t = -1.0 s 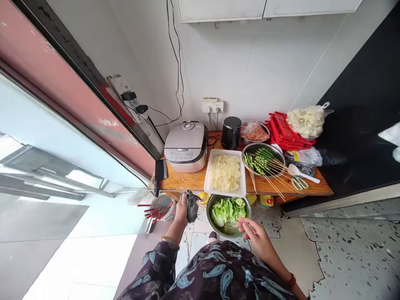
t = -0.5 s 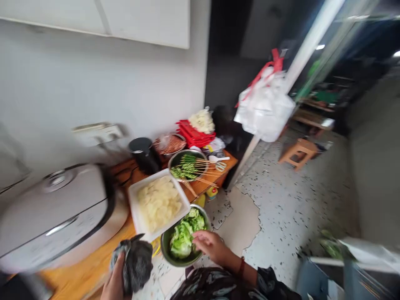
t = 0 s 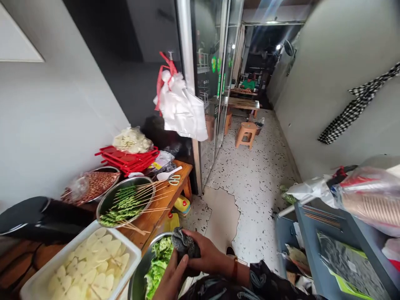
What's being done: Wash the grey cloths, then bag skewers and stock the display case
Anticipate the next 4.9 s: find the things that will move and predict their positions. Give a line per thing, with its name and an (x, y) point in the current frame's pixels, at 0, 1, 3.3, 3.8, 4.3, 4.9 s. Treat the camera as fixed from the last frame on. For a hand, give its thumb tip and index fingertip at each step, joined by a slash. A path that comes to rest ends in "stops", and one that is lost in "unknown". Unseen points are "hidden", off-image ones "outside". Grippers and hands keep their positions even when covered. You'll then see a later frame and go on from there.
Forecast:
grey cloth: (185, 245) (249, 183) (242, 128) (244, 97) (244, 97) hidden
left hand: (192, 247)/(191, 234) (279, 157)/(273, 159) unknown
right hand: (185, 269)/(183, 233) (275, 165)/(276, 158) (248, 108)/(247, 110) (244, 94)/(243, 96) (243, 107)/(242, 110) (261, 123)/(259, 128)

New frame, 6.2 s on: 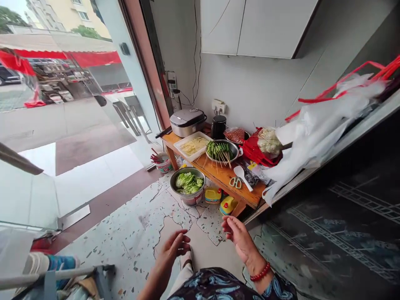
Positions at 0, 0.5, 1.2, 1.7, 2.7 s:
empty clear plastic bag: hidden hidden (293, 146) (290, 156) (283, 148)
left hand: (184, 233)/(188, 232) (204, 173)/(209, 175) (276, 158)/(286, 145) (280, 158)/(288, 148) (263, 144)/(268, 148)
right hand: (228, 219)/(223, 219) (219, 188)/(218, 190) (237, 171)/(236, 175) (242, 170)/(242, 175) (245, 166)/(241, 171)

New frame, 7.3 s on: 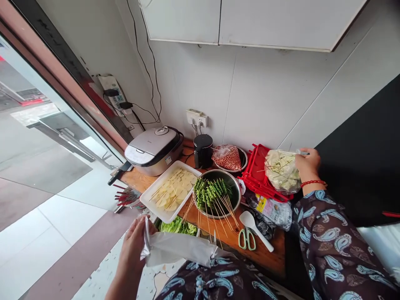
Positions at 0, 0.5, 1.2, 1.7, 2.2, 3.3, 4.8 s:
empty clear plastic bag: (177, 247) (194, 246) outside outside hidden hidden hidden
bag of pale vegetable skewers: hidden hidden (184, 271) outside hidden hidden hidden
left hand: (149, 215)/(150, 221) (160, 208)/(164, 208) (151, 264)/(156, 256) outside unknown

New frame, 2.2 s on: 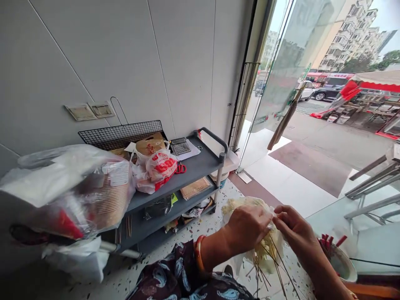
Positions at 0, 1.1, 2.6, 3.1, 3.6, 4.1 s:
empty clear plastic bag: (235, 262) hidden hidden outside outside outside
bag of pale vegetable skewers: (259, 238) (208, 155) hidden outside outside outside
left hand: (272, 230)/(270, 221) (200, 147)/(201, 149) unknown
right hand: (274, 215)/(275, 214) (202, 140)/(202, 140) unknown

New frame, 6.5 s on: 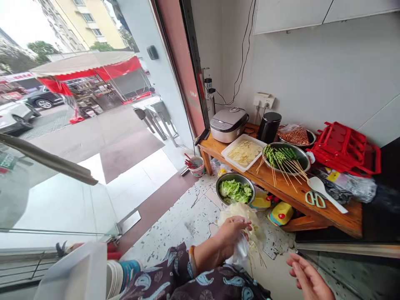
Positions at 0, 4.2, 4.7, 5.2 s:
empty clear plastic bag: (239, 250) hidden (79, 112) (77, 112)
bag of pale vegetable skewers: (241, 225) (77, 119) (80, 111) (77, 111)
right hand: (291, 262)/(288, 257) (78, 118)/(77, 119) (80, 112)/(79, 112) (78, 110)/(80, 111)

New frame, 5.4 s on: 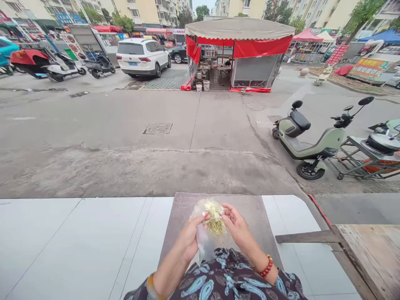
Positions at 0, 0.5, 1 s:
empty clear plastic bag: (203, 242) (201, 137) (201, 103)
bag of pale vegetable skewers: (212, 218) (203, 134) (202, 101)
left hand: (210, 216)/(210, 215) (203, 129)/(204, 132) (202, 97)/(202, 100)
right hand: (223, 216)/(222, 207) (204, 135)/(203, 131) (201, 102)/(200, 97)

